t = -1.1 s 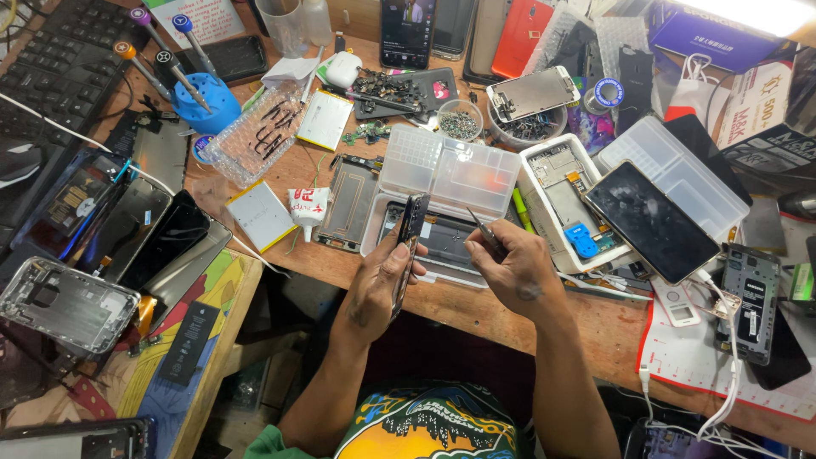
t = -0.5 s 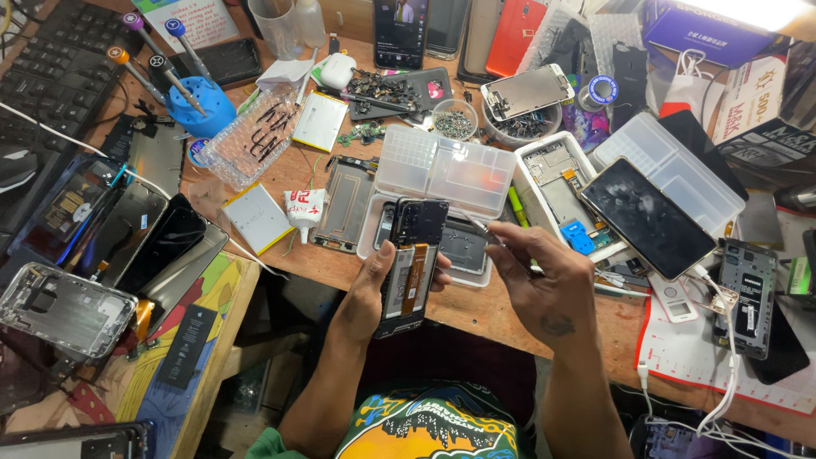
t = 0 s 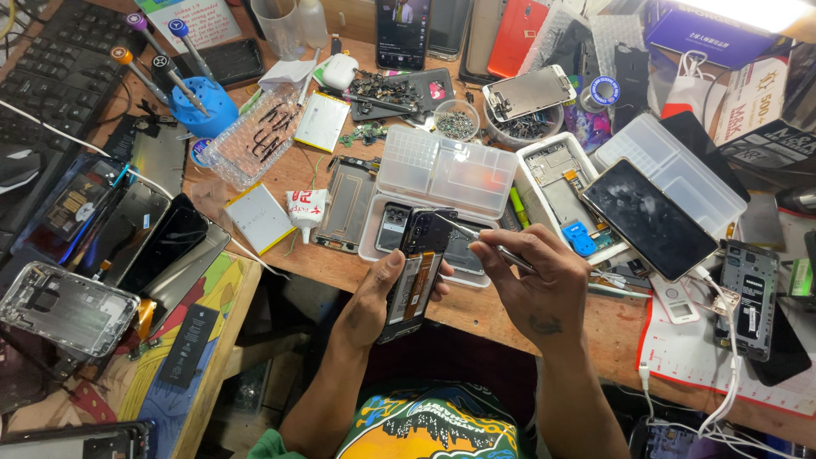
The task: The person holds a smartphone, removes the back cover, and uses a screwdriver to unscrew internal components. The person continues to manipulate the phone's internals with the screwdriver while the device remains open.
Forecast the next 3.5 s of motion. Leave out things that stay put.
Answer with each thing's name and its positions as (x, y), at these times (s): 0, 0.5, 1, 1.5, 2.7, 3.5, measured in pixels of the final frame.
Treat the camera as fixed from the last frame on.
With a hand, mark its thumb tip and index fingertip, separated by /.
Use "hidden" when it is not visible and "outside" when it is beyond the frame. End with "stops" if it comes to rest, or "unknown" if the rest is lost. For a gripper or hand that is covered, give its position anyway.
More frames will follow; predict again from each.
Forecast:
black smartphone with exposed internals: (414, 272) (415, 261) (420, 250) (423, 250) (423, 250) (409, 272)
left hand: (393, 250)/(442, 264) (405, 267)/(428, 231) (413, 262)/(426, 224) (417, 262)/(428, 222) (418, 263)/(427, 224) (399, 256)/(421, 231)

